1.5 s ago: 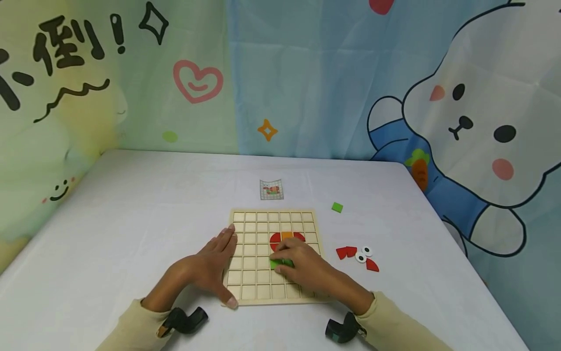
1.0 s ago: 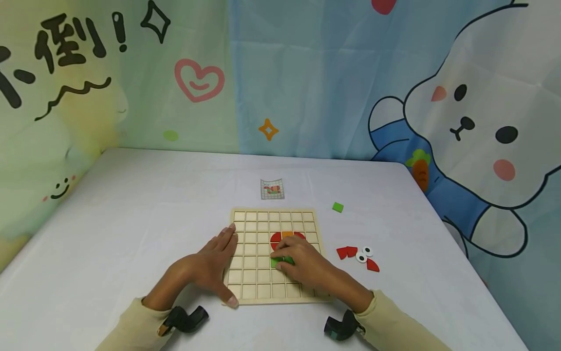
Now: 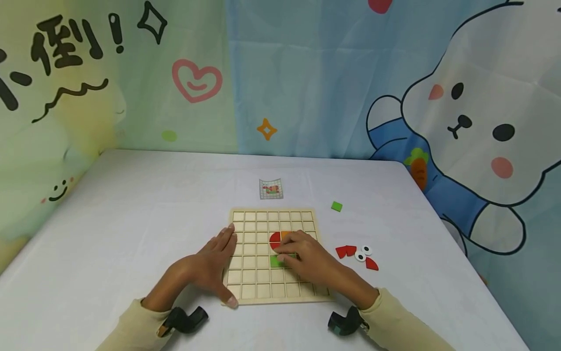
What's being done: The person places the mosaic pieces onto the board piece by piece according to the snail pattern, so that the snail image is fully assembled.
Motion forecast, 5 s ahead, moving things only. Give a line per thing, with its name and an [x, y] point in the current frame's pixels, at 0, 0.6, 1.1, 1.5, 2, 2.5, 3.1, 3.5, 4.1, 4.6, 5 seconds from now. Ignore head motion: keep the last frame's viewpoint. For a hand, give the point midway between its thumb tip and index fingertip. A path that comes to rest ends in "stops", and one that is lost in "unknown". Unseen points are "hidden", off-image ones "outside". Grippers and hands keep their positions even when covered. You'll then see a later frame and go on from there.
red quarter-circle tile: [340, 252] [340, 252] [340, 252] [340, 252] [340, 255] [338, 250] [333, 239] [327, 239] [304, 242] [286, 250] [271, 258]
right hand: [284, 253] [311, 248] [332, 248] [337, 249] [343, 251] [344, 248] [339, 239] [333, 238] [312, 241] [293, 246] [279, 253]

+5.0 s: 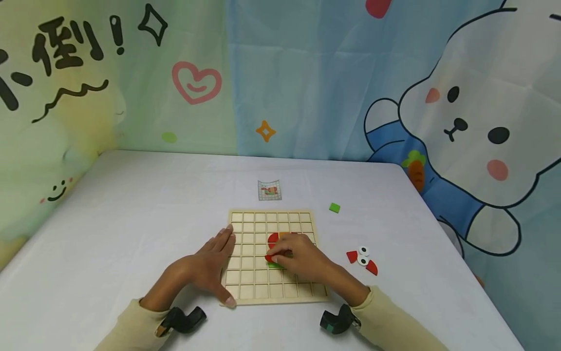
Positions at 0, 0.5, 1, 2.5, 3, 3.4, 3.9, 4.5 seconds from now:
red quarter-circle tile: [269, 258] [258, 261] stops
green square tile: [334, 208] [334, 208] [334, 208] [334, 208] [334, 207] [334, 206] [332, 206] [319, 207]
right hand: [277, 253] [268, 258] [270, 260] [303, 228] [329, 210] [340, 206] [336, 205] [323, 206]

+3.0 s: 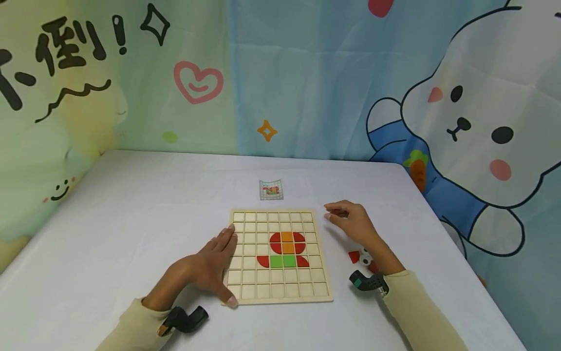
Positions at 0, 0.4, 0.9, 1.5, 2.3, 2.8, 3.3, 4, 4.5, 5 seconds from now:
green square tile: [336, 207] [335, 206] [334, 206] [320, 207] [299, 214] [276, 236] [262, 249] stops
right hand: [330, 210] [342, 206] [338, 205] [325, 206] [303, 212] [281, 233] [266, 245] [266, 246] [268, 246] [286, 245]

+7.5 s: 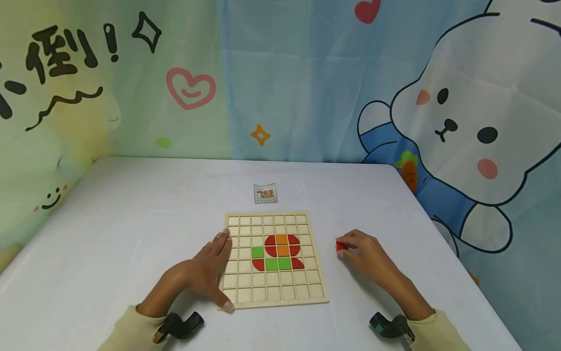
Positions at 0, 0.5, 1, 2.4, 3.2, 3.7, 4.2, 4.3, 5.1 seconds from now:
red quarter-circle tile: [340, 246] [321, 239] [302, 237] [257, 239] stops
right hand: [342, 245] [324, 238] [305, 236] [261, 238] [262, 231] [275, 238] [299, 245] [305, 246] [349, 256]

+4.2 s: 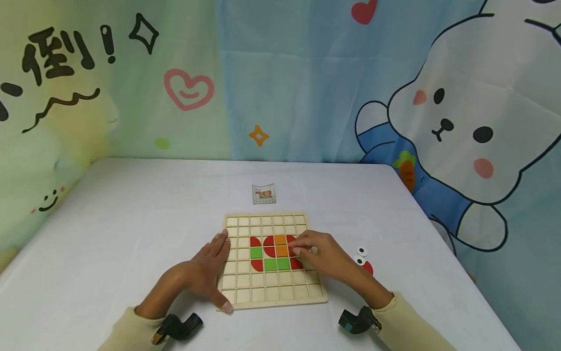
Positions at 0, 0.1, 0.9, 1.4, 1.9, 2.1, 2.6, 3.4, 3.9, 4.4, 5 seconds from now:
red quarter-circle tile: [368, 267] [368, 267] [368, 267] [368, 267] [366, 269] [365, 267] [366, 268] [368, 264] [362, 252] [342, 250] [316, 244]
right hand: [297, 245] [303, 246] [347, 256] [367, 263] [366, 267] [362, 267] [367, 267] [369, 264] [361, 252] [343, 247] [322, 239]

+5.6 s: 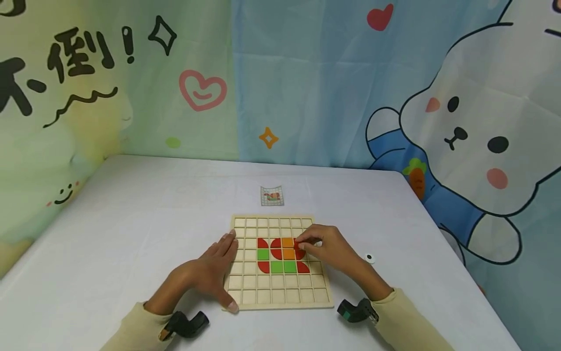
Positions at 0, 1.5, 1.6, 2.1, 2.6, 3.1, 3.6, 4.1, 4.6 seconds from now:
red quarter-circle tile: [298, 245] [250, 244] stops
right hand: [303, 242] [259, 235] [258, 237] [259, 238] [259, 239] [259, 238] [267, 231] [289, 232] [314, 240]

